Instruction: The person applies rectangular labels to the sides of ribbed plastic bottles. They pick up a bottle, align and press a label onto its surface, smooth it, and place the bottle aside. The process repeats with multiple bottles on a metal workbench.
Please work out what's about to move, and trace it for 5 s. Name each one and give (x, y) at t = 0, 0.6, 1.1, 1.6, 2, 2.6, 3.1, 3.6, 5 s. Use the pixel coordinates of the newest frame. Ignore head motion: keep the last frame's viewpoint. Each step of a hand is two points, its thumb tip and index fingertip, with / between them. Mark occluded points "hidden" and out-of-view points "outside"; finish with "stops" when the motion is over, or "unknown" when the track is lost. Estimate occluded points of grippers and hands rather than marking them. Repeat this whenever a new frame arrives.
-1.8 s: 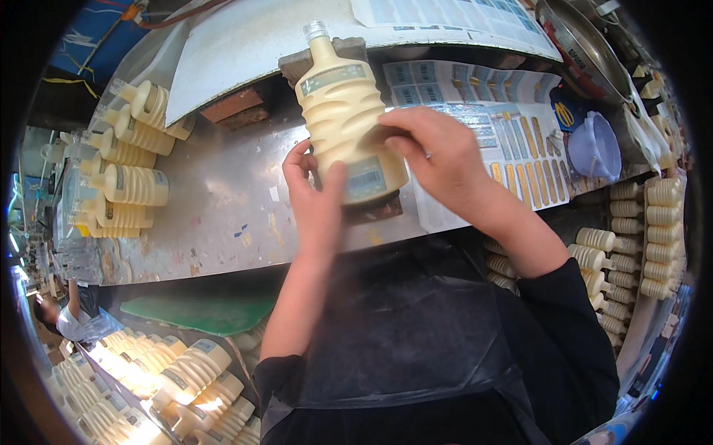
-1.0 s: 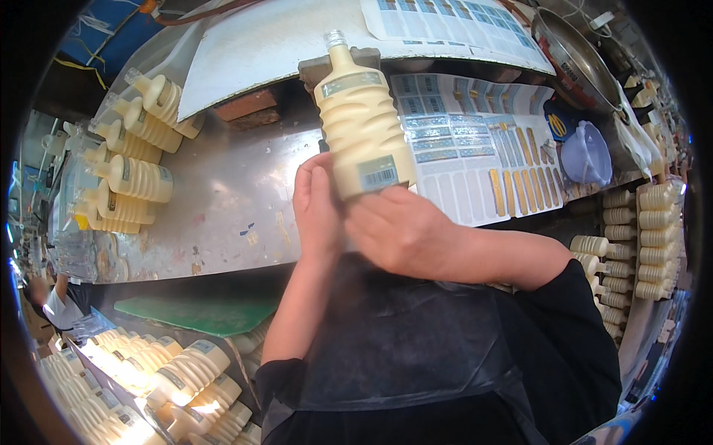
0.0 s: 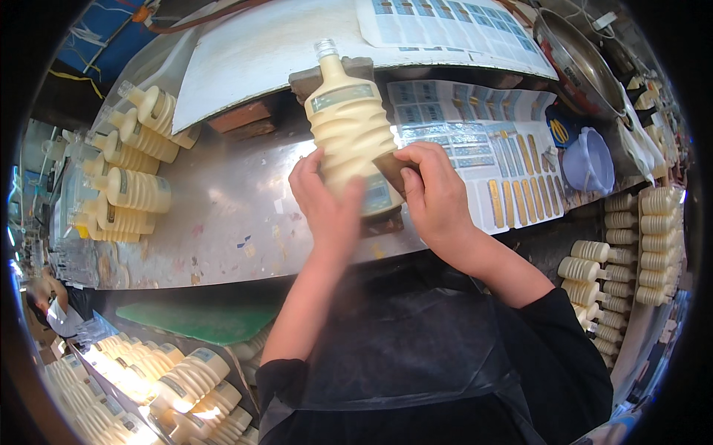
cream ribbed bottle: (352, 139) (355, 144) (350, 141) (350, 141) (353, 142) (163, 235) (144, 182) (155, 179) (159, 166)
brown flat scraper: (393, 170) (372, 205) (363, 149) (354, 101) (393, 94) (458, 139) (501, 183) (502, 196) hidden
left hand: (354, 176)/(316, 151) (334, 177)/(315, 155) (284, 134)/(283, 122) (306, 74)/(306, 60) (324, 57)/(321, 50) (133, 162)/(134, 164) (111, 156)/(109, 156) (116, 162)/(110, 166) (150, 47)/(148, 43)
right hand: (410, 170)/(404, 154) (397, 225)/(386, 212) (354, 247)/(345, 238) (376, 95)/(366, 73) (403, 99)/(403, 76) (461, 133)/(463, 100) (508, 176)/(507, 154) (509, 183)/(504, 166) (600, 277)/(610, 288)

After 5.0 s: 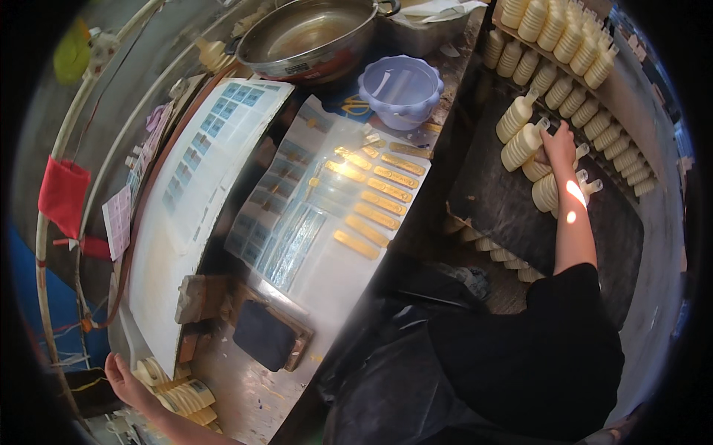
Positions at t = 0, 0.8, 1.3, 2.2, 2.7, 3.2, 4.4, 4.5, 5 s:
cream ribbed bottle: (521, 147) (515, 151) (362, 268) (241, 318) (227, 328) stops
brown flat scraper: hidden hidden (457, 241) (433, 78) (401, 216) hidden (252, 305) stops
gold strip label: (356, 245) (356, 245) (356, 245) (356, 245) (356, 245) (363, 245) (203, 306) (204, 305) (210, 307)
left hand: (114, 356)/(111, 352) (196, 296)/(196, 286) (374, 312)/(310, 240) (244, 326)/(215, 324) (236, 352)/(202, 352) (303, 301)/(295, 296) (194, 326)/(198, 329) stops
right hand: (543, 128)/(562, 121) (523, 133)/(533, 129) (348, 238)/(356, 203) (400, 74)/(412, 70) (361, 204)/(357, 201) (386, 258)/(381, 251) (208, 294)/(217, 292) stops

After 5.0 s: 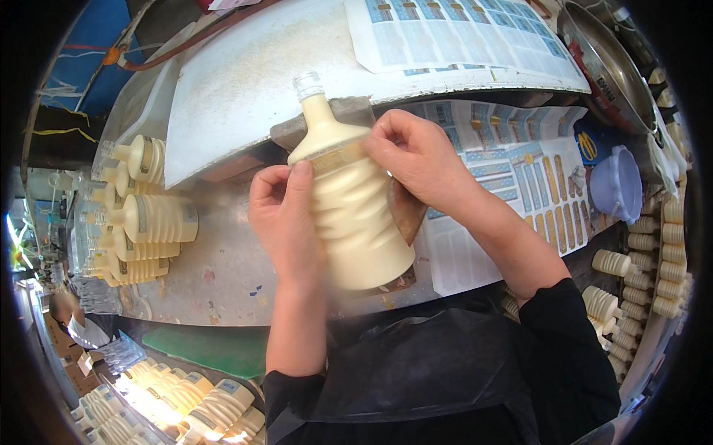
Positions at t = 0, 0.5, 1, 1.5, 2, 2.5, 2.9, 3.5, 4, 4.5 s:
left hand: (300, 164)/(294, 173) (311, 156)/(296, 143) (317, 150)/(301, 143) (314, 153)/(305, 142) (315, 149)/(306, 143) (315, 149)/(305, 145) (314, 150)/(306, 145) (318, 150)/(307, 143) (323, 150)/(308, 143) (317, 149)/(307, 144)
right hand: (365, 144)/(374, 152) (358, 140)/(361, 131) (359, 145)/(356, 135) (357, 142)/(362, 136) (356, 144)/(353, 139) (362, 134)/(352, 130) (364, 141)/(350, 132) (358, 142)/(352, 133) (360, 144)/(354, 133) (373, 133)/(360, 133)

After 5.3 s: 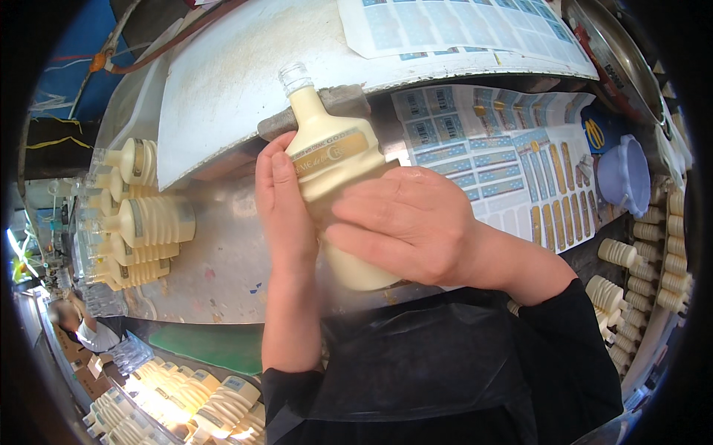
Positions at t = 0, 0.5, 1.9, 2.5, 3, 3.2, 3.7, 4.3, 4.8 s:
cream ribbed bottle: (345, 195) (350, 204) (360, 201) (359, 198) (352, 200) (351, 202) (354, 202) (352, 206) (359, 201)
brown flat scraper: (348, 191) (404, 192) (419, 187) (429, 244) (435, 232) (428, 196) (418, 194) (316, 135) (377, 96)
gold strip label: (330, 154) (328, 152) (355, 147) (350, 147) (338, 153) (335, 153) (338, 154) (327, 158) (347, 150)
left hand: (276, 151)/(295, 135) (284, 156)/(301, 139) (296, 168)/(304, 151) (349, 199)/(323, 161) (333, 200)/(306, 160) (287, 164)/(294, 144) (285, 153)/(313, 143) (286, 150)/(314, 139) (278, 160)/(310, 141)
right hand: (370, 218)/(346, 213) (354, 131)/(349, 131) (371, 133)/(370, 120) (384, 198)/(382, 163) (383, 186)/(389, 139) (374, 131)/(365, 127) (361, 140)/(362, 133) (340, 141)/(329, 107) (391, 87)/(383, 49)

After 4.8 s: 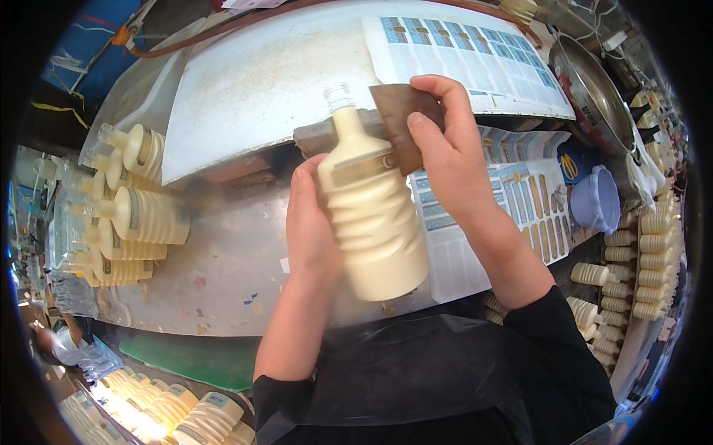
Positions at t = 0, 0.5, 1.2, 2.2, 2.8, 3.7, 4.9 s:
brown flat scraper: (404, 122) (361, 126) (358, 128) (360, 123) (386, 119) (393, 120) (377, 117)
left hand: (300, 169)/(331, 156) (310, 170)/(337, 156) (315, 172)/(339, 159) (316, 174)/(338, 157) (338, 167)/(343, 158) (382, 235)/(326, 178) (383, 226)/(331, 170)
right hand: (418, 116)/(415, 85) (373, 126)/(357, 94) (377, 130)/(362, 103) (364, 128)/(353, 94) (403, 122)/(393, 102) (404, 123)/(399, 102) (386, 126)/(378, 106)

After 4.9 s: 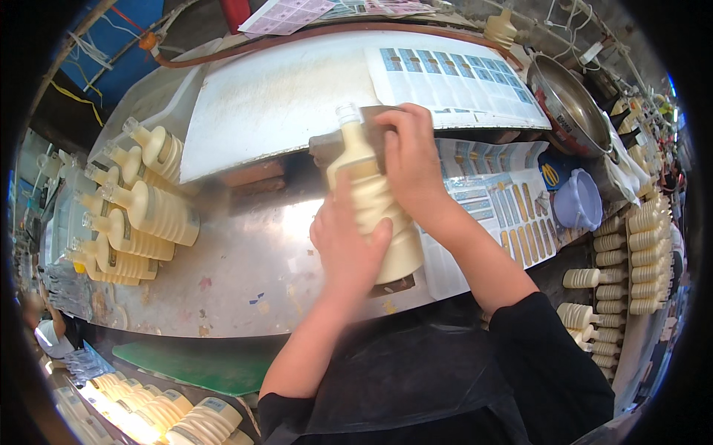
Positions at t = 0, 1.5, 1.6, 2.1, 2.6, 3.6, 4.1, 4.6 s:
cream ribbed bottle: (375, 215) (364, 214) (361, 214) (358, 218) (364, 216) (370, 207) stops
brown flat scraper: (379, 129) (408, 126) (439, 122) (474, 135) (494, 169) hidden hidden hidden
gold strip label: (360, 170) (348, 171) (347, 171) (343, 180) (347, 181) (360, 161) stops
blue rectangular label: hidden hidden hidden (467, 78) (476, 97) (381, 250) (383, 255) (380, 257)
left hand: (383, 224)/(339, 174) (363, 236)/(318, 194) (364, 245)/(318, 205) (365, 253)/(317, 212) (369, 255)/(322, 212) (365, 241)/(331, 216) (364, 250)/(334, 224) (376, 254)/(336, 224)
right hand: (386, 137)/(380, 120) (420, 137)/(428, 112) (449, 130)/(449, 111) (470, 94)/(469, 86) (488, 125)/(482, 115) (422, 271)/(412, 265) (430, 258)/(417, 252) (426, 259)/(416, 248)

